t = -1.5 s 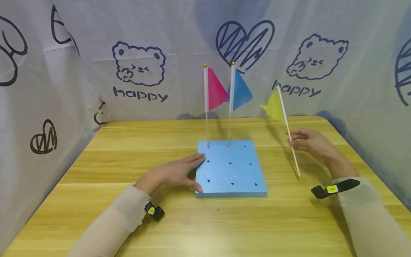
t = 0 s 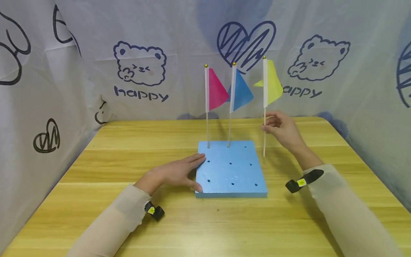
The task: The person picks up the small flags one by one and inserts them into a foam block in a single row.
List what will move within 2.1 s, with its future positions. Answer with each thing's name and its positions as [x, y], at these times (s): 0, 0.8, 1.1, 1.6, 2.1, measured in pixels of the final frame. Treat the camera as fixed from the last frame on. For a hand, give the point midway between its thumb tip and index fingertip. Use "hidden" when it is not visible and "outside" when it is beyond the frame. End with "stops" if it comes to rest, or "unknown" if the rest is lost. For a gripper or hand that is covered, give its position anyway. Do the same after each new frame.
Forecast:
small yellow flag on white stick: [266, 96] [255, 92] [253, 92] [250, 97] [249, 101]
right hand: [258, 122] [246, 116] [244, 117] [242, 122] [243, 126]

